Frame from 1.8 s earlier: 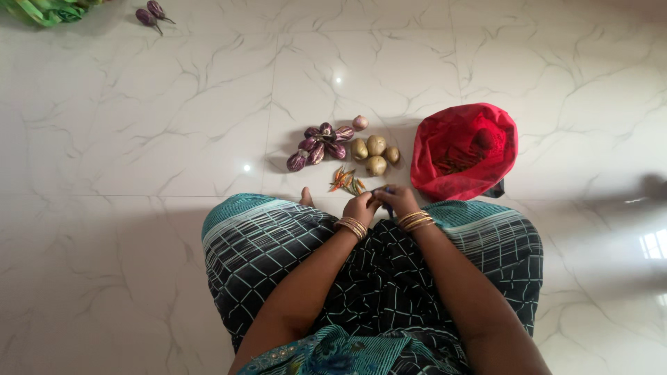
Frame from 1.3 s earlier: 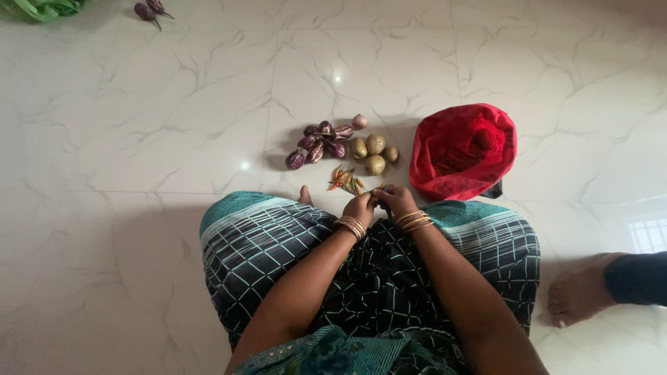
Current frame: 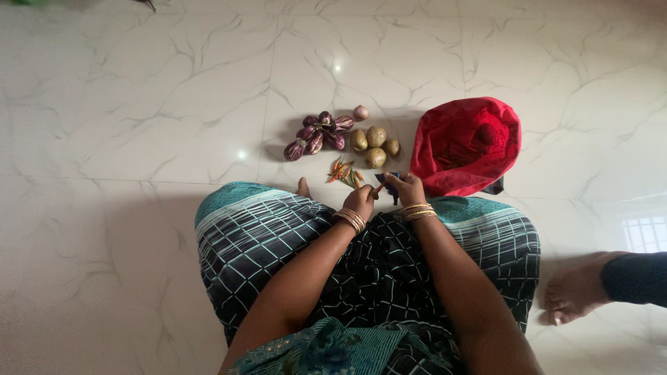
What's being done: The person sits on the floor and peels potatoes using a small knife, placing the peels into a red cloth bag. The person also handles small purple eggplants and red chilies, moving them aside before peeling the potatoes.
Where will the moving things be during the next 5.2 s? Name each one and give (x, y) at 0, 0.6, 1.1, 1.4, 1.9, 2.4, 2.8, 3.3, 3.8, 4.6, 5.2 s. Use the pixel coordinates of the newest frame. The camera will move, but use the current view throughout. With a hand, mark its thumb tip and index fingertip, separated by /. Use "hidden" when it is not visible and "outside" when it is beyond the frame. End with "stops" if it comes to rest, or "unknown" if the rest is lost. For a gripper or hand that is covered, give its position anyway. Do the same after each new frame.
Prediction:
small blue cloth: (390, 184) (385, 191) (384, 184) (385, 187) (385, 187) (392, 181) (392, 184) (383, 174) (377, 172) (376, 173) (373, 176)
orange-red chili: (377, 189) (375, 189) (373, 189) (375, 188) (377, 186) (380, 186) (380, 187) (346, 174) hidden hidden hidden
handful of striped purple eggplants: (303, 147) (303, 147) (303, 147) (303, 147) (303, 147) (303, 147) (303, 147) (303, 147) (303, 147) (310, 129) (313, 130)
left hand: (376, 192)/(374, 196) (376, 191)/(371, 191) (378, 193)/(370, 195) (374, 188)/(369, 191) (377, 189)/(373, 194) (379, 192)/(374, 195) (377, 189)/(372, 196) (353, 175)/(349, 179) (345, 168)/(331, 172) (323, 136)/(297, 128) (326, 142)/(307, 135)
right hand: (385, 176)/(384, 180) (376, 186)/(375, 188) (380, 181)/(379, 183) (375, 182)/(374, 188) (382, 176)/(381, 183) (389, 173)/(387, 177) (388, 173)/(385, 176) (381, 164)/(381, 169) (374, 176)/(376, 163) (381, 179)/(370, 168) (378, 180)/(369, 171)

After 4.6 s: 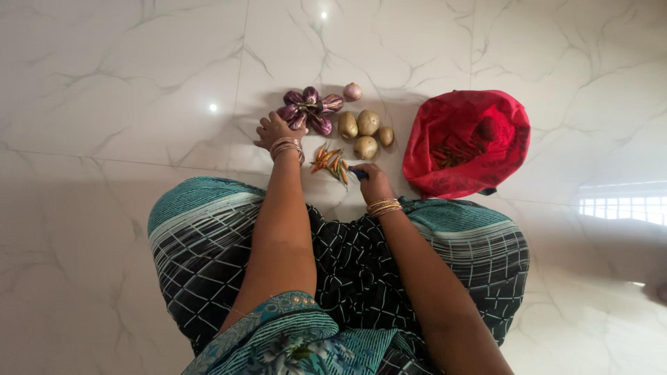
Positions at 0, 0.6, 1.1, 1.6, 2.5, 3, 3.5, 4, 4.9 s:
small blue cloth: (361, 174) (358, 176) (349, 185) stops
handful of striped purple eggplants: (291, 122) (295, 123) (295, 119) (300, 126) (329, 177) (335, 180) (326, 172) (268, 136) (273, 118)
left hand: (306, 129)/(277, 118) (309, 135)/(288, 126) (308, 133)/(297, 121) (314, 131)/(298, 126) (331, 169)/(325, 167) (340, 171)/(331, 160) (330, 164)/(321, 162) (280, 134)/(269, 140) (279, 138)/(263, 129)
right hand: (366, 181)/(355, 168) (362, 181)/(353, 171) (357, 171)/(359, 163) (378, 160)/(378, 152) (352, 171)/(354, 150) (344, 165)/(354, 154) (358, 162)/(362, 153) (358, 167)/(365, 148) (354, 163)/(364, 146)

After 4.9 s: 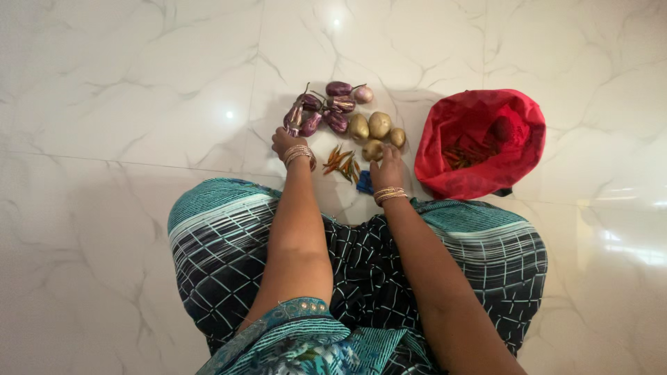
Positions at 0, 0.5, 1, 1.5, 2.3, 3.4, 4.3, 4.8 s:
small blue cloth: (365, 182) (365, 182) (368, 174) (383, 170) (508, 130) (469, 137) (386, 182) (378, 182)
handful of striped purple eggplants: (294, 119) (308, 109) (310, 109) (309, 123) stops
large brown potato: (501, 129) (501, 129) (501, 129) (501, 129) (504, 135) (460, 147) (376, 193) (369, 192)
left hand: (299, 138)/(283, 130) (317, 127)/(298, 102) (324, 124)/(293, 106) (321, 138)/(313, 127) (369, 215)/(363, 196) (371, 201)/(365, 190) (379, 184)/(381, 185) (375, 185)/(372, 185)
right hand: (372, 162)/(383, 145) (373, 159)/(380, 143) (365, 177)/(369, 165) (384, 169)/(378, 163) (506, 134)/(507, 128) (453, 145)/(463, 134) (390, 195)/(384, 175) (382, 196)/(378, 173)

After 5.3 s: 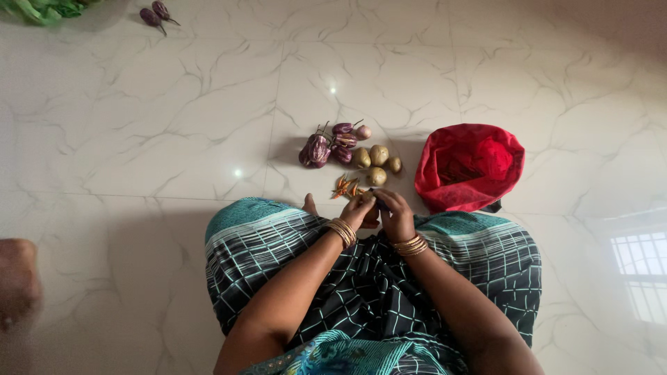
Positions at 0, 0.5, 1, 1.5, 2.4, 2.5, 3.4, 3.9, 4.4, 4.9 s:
small blue cloth: (380, 203) (377, 200) (365, 206) (370, 204) (373, 204) (377, 202) (372, 200) stops
large brown potato: (369, 202) (367, 206) (358, 203) (361, 204) (357, 200) (362, 203) (358, 198) (358, 198) (353, 199) (351, 197)
left hand: (372, 199)/(371, 197) (368, 198)/(371, 201) (359, 192)/(364, 196) (362, 196)/(364, 194) (361, 199)/(359, 194) (368, 202)/(365, 199) (366, 200)/(356, 187) (367, 202)/(355, 190) (363, 200)/(350, 193) (359, 197)/(347, 193)
right hand: (385, 206)/(379, 190) (382, 203)/(376, 189) (373, 211)/(367, 198) (376, 208)/(370, 196) (377, 210)/(375, 195) (379, 207)/(377, 193) (376, 206)/(374, 194) (376, 207)/(374, 196) stops

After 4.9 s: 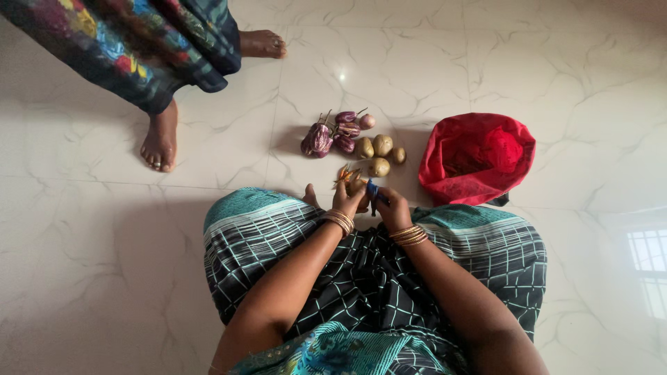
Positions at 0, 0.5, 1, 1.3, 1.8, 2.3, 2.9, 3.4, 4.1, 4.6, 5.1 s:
small blue cloth: (374, 193) (386, 189) (382, 195) (385, 194) (382, 194) (381, 196) (387, 192) (385, 194) (374, 198) stops
large brown potato: (357, 189) (362, 191) (365, 192) (367, 196) (364, 191) (363, 190) (371, 198) (368, 198) (358, 189) (365, 200) (364, 196)
left hand: (365, 188)/(353, 184) (371, 191)/(364, 185) (367, 190)/(365, 188) (375, 197)/(374, 189) (372, 191)/(368, 188) (370, 191)/(367, 186) (380, 200)/(376, 190) (377, 200)/(373, 190) (363, 189)/(358, 186) (368, 194)/(368, 191) (366, 189)/(369, 189)
right hand: (378, 201)/(377, 191) (392, 198)/(388, 183) (380, 199)/(376, 189) (381, 197)/(379, 189) (380, 199)/(379, 190) (378, 201)/(377, 193) (382, 196)/(382, 190) (380, 197)/(380, 190) (374, 201)/(373, 194) (381, 201)/(376, 193) (381, 199)/(375, 191)

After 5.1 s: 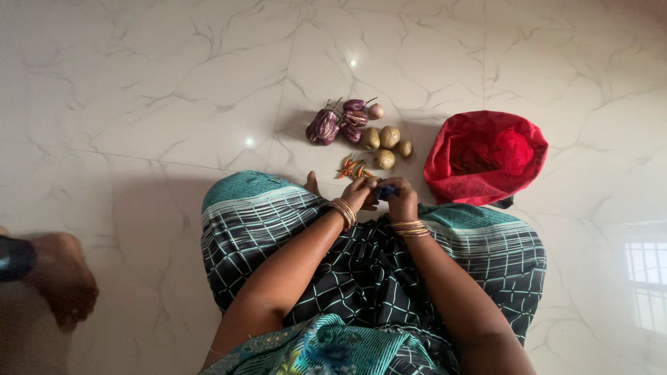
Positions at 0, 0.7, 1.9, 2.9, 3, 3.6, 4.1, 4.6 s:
small blue cloth: (385, 192) (380, 188) (382, 188) (388, 186) (391, 185) (389, 184) (390, 184) (395, 180)
left hand: (373, 183)/(376, 182) (374, 183)/(377, 182) (381, 192)/(378, 181) (380, 190)/(376, 180) (384, 192)/(381, 182) stops
right hand: (388, 194)/(383, 185) (384, 188)/(385, 180) (391, 191)/(384, 181) (393, 192)/(386, 178) (396, 191)/(388, 176) (394, 190)/(387, 174) (396, 190)/(390, 171) (398, 186)/(396, 167)

